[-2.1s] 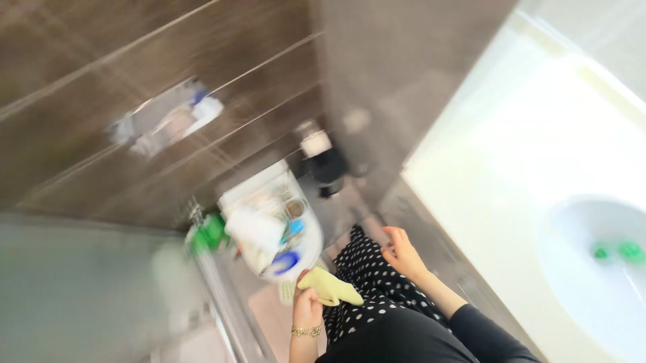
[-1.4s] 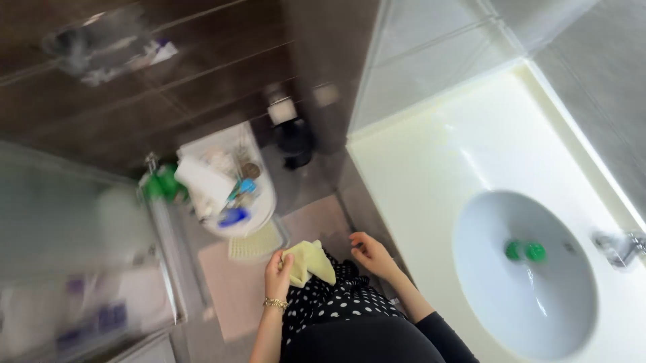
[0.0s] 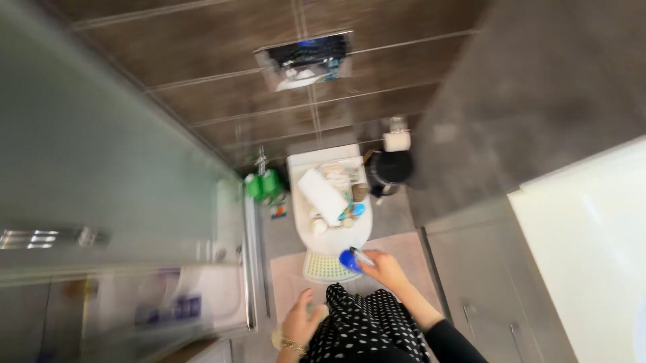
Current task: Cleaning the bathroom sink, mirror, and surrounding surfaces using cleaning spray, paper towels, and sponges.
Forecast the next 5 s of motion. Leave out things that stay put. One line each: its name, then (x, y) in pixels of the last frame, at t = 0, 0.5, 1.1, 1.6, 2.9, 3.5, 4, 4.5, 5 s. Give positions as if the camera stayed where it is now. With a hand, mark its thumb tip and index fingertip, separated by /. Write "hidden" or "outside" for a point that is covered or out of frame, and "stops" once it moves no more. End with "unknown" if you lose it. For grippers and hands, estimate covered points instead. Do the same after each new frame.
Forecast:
yellow cleaning cloth: (319, 314) (496, 270) (547, 319) (544, 278) (556, 291) (564, 280) (520, 256) (440, 230) (333, 256)
blue spray bottle: (353, 259) outside outside outside outside outside outside (569, 293) (416, 216)
left hand: (322, 307)/(310, 288) (508, 345)/(522, 321) (564, 307)/(565, 300) (563, 277)/(557, 271) (576, 285)/(568, 280) (578, 267)/(566, 258) (538, 245)/(526, 235) (434, 240)/(417, 218) (338, 265)/(326, 265)
right hand: (361, 266)/(361, 255) (626, 347)/outside outside outside outside outside outside (623, 294)/(645, 282) (423, 203)/(424, 192)

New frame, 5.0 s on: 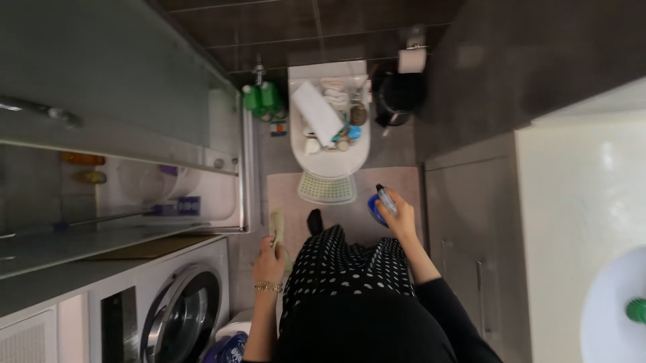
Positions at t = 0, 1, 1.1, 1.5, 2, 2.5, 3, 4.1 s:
yellow cleaning cloth: (279, 234) (266, 190) (282, 170) (403, 184) (536, 295) (575, 308) (637, 209) outside
blue spray bottle: (382, 207) (341, 151) (341, 151) (341, 151) (341, 151) (341, 151) (341, 151) hidden
left hand: (280, 244)/(271, 241) (256, 208)/(267, 200) (274, 193)/(286, 179) (378, 228)/(407, 227) (510, 336)/(536, 357) (589, 263)/(599, 244) (614, 184)/(638, 147) outside
right hand: (377, 202)/(383, 190) (343, 181)/(339, 164) (349, 181)/(350, 170) (417, 225)/(385, 201) (525, 301)/(509, 281) (642, 317)/(628, 306) outside outside

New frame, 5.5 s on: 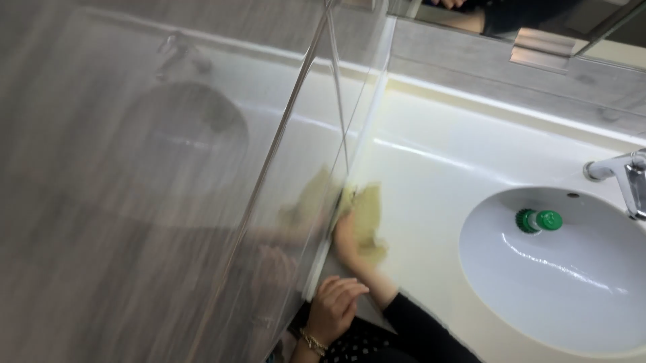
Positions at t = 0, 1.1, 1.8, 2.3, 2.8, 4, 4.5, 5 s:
yellow cleaning cloth: (363, 220) (523, 268) (543, 311) (598, 298) outside (563, 184) (533, 221) (548, 214)
left hand: (356, 295)/(364, 287) (404, 306)/(407, 271) (474, 309)/(452, 273) (477, 316)/(465, 276) (470, 338)/(452, 297) (476, 359)/(462, 330) outside/(470, 348) outside/(470, 341)
right hand: (348, 201)/(347, 194) (490, 266)/(517, 252) (531, 302)/(552, 275) (576, 286)/(610, 262) (604, 201)/(643, 171) (576, 156)/(576, 134) (575, 217)/(552, 203) (589, 181)/(562, 178)

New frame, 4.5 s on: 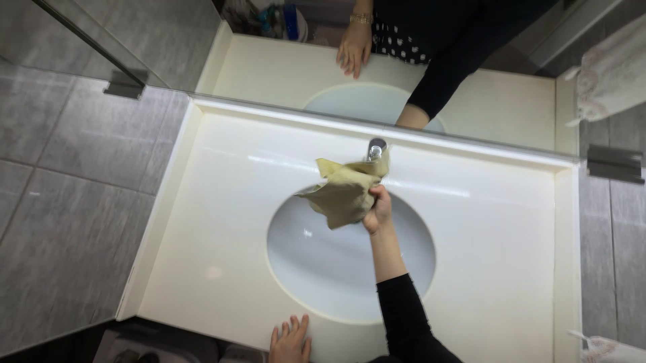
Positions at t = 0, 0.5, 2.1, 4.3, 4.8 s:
yellow cleaning cloth: (341, 192) (357, 184) (530, 103) (447, 84) (448, 79)
left hand: (308, 335)/(303, 311) (306, 332)/(302, 305) (314, 309)/(305, 281) unknown
right hand: (368, 185)/(357, 174) (385, 153)/(366, 151) (501, 116)/(477, 99) (475, 64)/(485, 43) (451, 67)/(481, 48)

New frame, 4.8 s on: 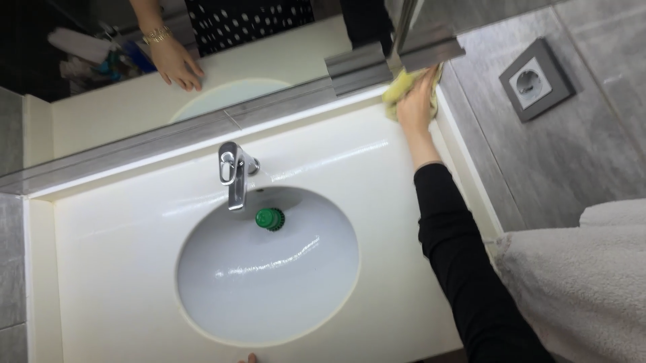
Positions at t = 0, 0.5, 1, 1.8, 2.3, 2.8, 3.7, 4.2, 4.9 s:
yellow cleaning cloth: (406, 91) (382, 84) (474, 62) (313, 64) (323, 55) (312, 74) (241, 95) (189, 286) (185, 182)
right hand: (406, 78)/(432, 56) (354, 96)/(341, 80) (510, 39)/(529, 11) (287, 69)/(276, 26) (284, 50)/(286, 4) (288, 73)/(264, 52) (224, 101)/(208, 82) (206, 200)/(209, 190) (170, 189)/(172, 176)

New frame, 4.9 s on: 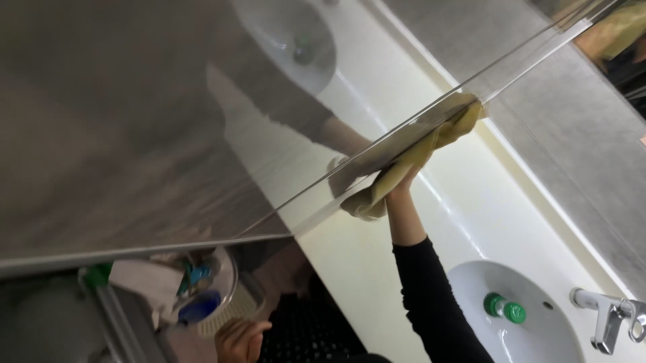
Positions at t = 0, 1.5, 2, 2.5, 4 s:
yellow cleaning cloth: (416, 156) (439, 161) (531, 180) (370, 313) outside
right hand: (405, 155)/(401, 142) (475, 127)/(509, 134) (581, 152)/(620, 179) (345, 298)/(349, 266) (528, 329)/(519, 314)

